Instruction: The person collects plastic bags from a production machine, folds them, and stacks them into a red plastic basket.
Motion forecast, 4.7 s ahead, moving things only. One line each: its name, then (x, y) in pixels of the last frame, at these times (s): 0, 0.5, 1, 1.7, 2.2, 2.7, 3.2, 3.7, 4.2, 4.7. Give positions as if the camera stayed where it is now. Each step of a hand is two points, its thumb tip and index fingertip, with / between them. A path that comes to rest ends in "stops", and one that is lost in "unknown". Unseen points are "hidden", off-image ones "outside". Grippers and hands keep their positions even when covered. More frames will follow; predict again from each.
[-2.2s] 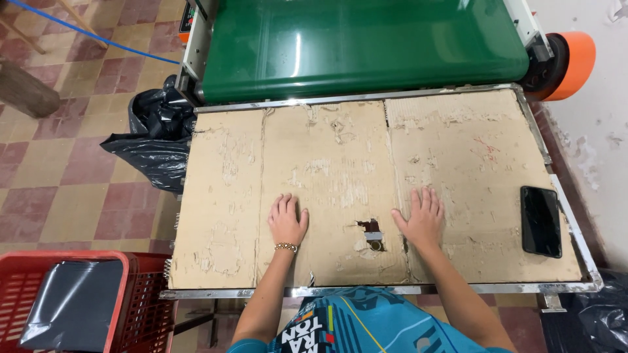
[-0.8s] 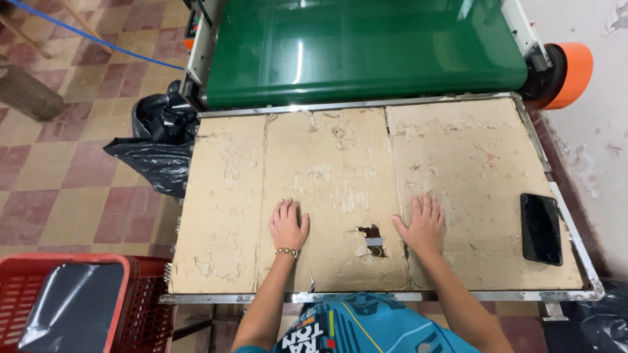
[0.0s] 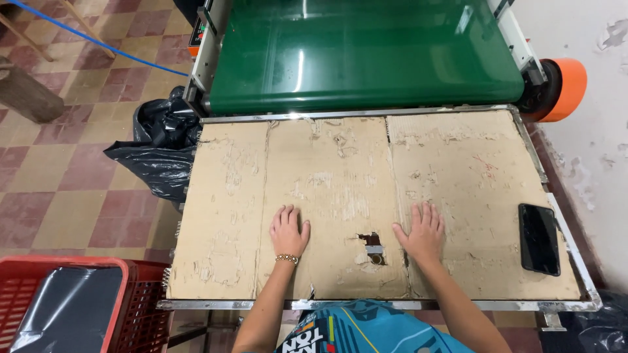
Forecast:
left hand: (307, 223)/(299, 211) (307, 224)/(299, 211) (307, 223)/(299, 211) (307, 223)/(299, 210) (307, 223)/(299, 210) (312, 225)/(304, 211) (355, 251)/(355, 229) (331, 170)/(328, 168) (300, 128)/(303, 133) (289, 111)/(298, 114)
right hand: (394, 225)/(415, 206) (394, 225)/(414, 206) (394, 225)/(415, 207) (394, 224)/(415, 206) (395, 224)/(415, 205) (391, 224)/(409, 206) (355, 241)/(351, 222) (380, 165)/(380, 160) (400, 126)/(393, 130) (411, 107)/(402, 116)

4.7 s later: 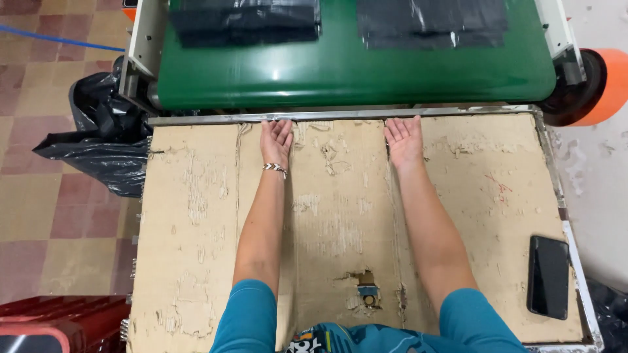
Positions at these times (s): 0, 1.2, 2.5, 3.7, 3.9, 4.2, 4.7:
black plastic bag bundle: (245, 20) (272, 242) (266, 238) (273, 226) (275, 239) (273, 279) (263, 293)
left hand: (262, 119)/(275, 118) outside/(239, 349) (205, 316)/(201, 319) (301, 249)/(294, 230) (237, 224)/(254, 213) (184, 243)/(213, 232) (196, 325)/(195, 300)
right hand: (420, 115)/(405, 119) (351, 295)/(358, 263) (361, 286)/(367, 283) (322, 162)/(332, 156) (347, 219)/(355, 209) (352, 274)/(349, 262) (348, 324)/(336, 296)

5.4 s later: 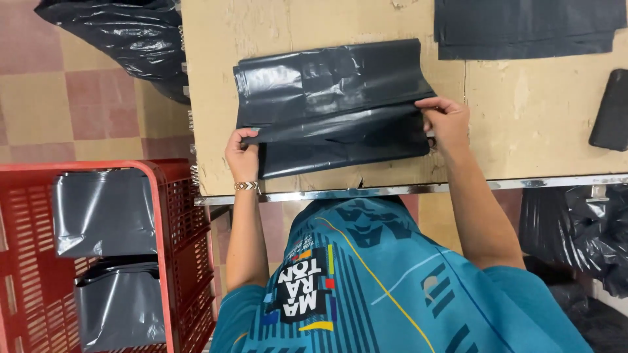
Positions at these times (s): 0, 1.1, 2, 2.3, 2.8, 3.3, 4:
black plastic bag bundle: (334, 108) (368, 136) (360, 116) (349, 111) stops
black plastic bag bundle: (528, 26) (528, 26) (528, 26) (528, 26) outside outside outside
left hand: (253, 146)/(255, 135) (357, 137)/(344, 136) (322, 96)/(309, 91) (407, 59)/(402, 49) (436, 29)/(422, 30) (458, 30)/(452, 15) (505, 106)/(519, 94)
right hand: (423, 112)/(418, 104) (353, 198)/(348, 179) (469, 148)/(456, 144) (586, 51)/(594, 44) outside (591, 3)/outside outside

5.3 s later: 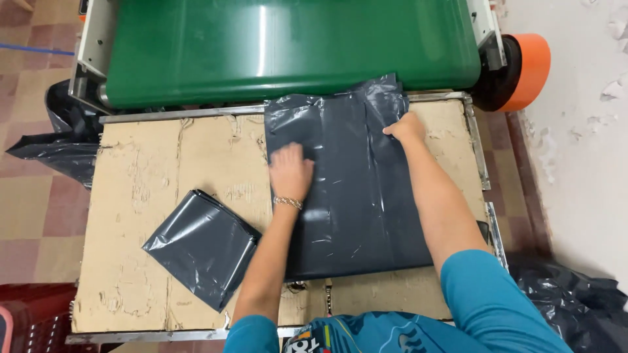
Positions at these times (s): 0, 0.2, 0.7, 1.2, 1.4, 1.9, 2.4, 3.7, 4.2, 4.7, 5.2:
black plastic bag bundle: (202, 249) (202, 249) (202, 249) (202, 249) (202, 249) (202, 249) (202, 249) (212, 253) (213, 250) (204, 269) outside
black plastic bag bundle: (348, 184) (347, 188) (357, 215) (356, 229) (357, 232) (359, 236) (378, 272) (182, 263) (180, 260) (158, 298) outside
left hand: (310, 166)/(298, 148) (349, 191)/(344, 174) (268, 172)/(296, 172) (282, 263)/(281, 232) (281, 256)/(286, 243) (302, 286)/(299, 284) (367, 267)/(360, 268) (147, 247)/(139, 247) (182, 225)/(172, 215) (153, 271)/(138, 253) outside
right hand: (384, 132)/(406, 120) (385, 127)/(400, 118) (414, 202)/(418, 196) (428, 239)/(419, 220) (428, 243)/(422, 225) (407, 275)/(402, 260) (382, 322)/(367, 305) (242, 282)/(245, 275) (214, 291)/(239, 270) (201, 278)/(203, 239) outside

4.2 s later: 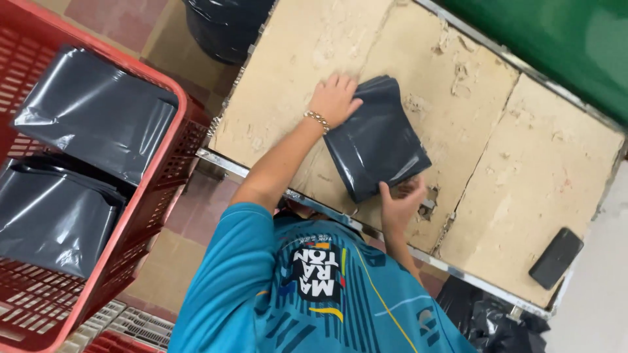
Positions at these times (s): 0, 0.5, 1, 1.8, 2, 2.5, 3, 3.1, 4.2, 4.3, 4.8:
black plastic bag bundle: (373, 142) (373, 155) (21, 214) hidden hidden hidden hidden hidden hidden hidden hidden
black plastic bag bundle: (378, 137) (372, 152) (33, 200) (57, 213) (60, 217) (59, 217) (25, 213) stops
black plastic bag bundle: hidden hidden hidden hidden hidden hidden hidden hidden outside outside (424, 41)
black plastic bag bundle: hidden hidden hidden hidden hidden hidden hidden hidden (606, 37) (597, 51) (550, 134)
left hand: (362, 102)/(354, 86) (354, 134)/(359, 110) outside outside outside outside (183, 160)/(176, 150) (253, 164)/(250, 154) outside outside/(393, 8) (361, 118)/(351, 115)
right hand: (383, 181)/(417, 175) (382, 164)/(392, 129) (71, 209)/(60, 181) (58, 293)/(71, 279) (67, 292)/(74, 278) (61, 284)/(60, 277) (319, 179)/(313, 175) (358, 178)/(353, 174) (581, 88)/(551, 94) (568, 96)/(551, 106) (453, 230)/(446, 230)

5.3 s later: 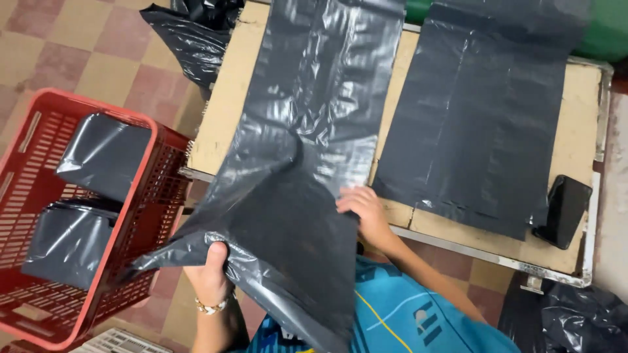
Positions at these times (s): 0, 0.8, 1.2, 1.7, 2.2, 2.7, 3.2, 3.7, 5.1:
black plastic bag bundle: (289, 167) (321, 71) (322, 90) (321, 87) (318, 87) (319, 94) (315, 122) (317, 136) (331, 145)
left hand: (220, 243)/(207, 224) (257, 115)/(253, 124) (245, 143)/(243, 152) (249, 145)/(240, 143) (294, 127)/(282, 106) (327, 122)/(323, 107) (245, 63)/(280, 79) (270, 100)/(262, 86) (290, 130)/(282, 134)
right hand: (338, 217)/(340, 212) (381, 101)/(393, 105) (386, 163)/(392, 165) (368, 158)/(386, 153) (368, 120)/(387, 109) (378, 59)/(390, 60) (363, 121)/(368, 119) (372, 140)/(364, 138) (348, 173)/(342, 179)

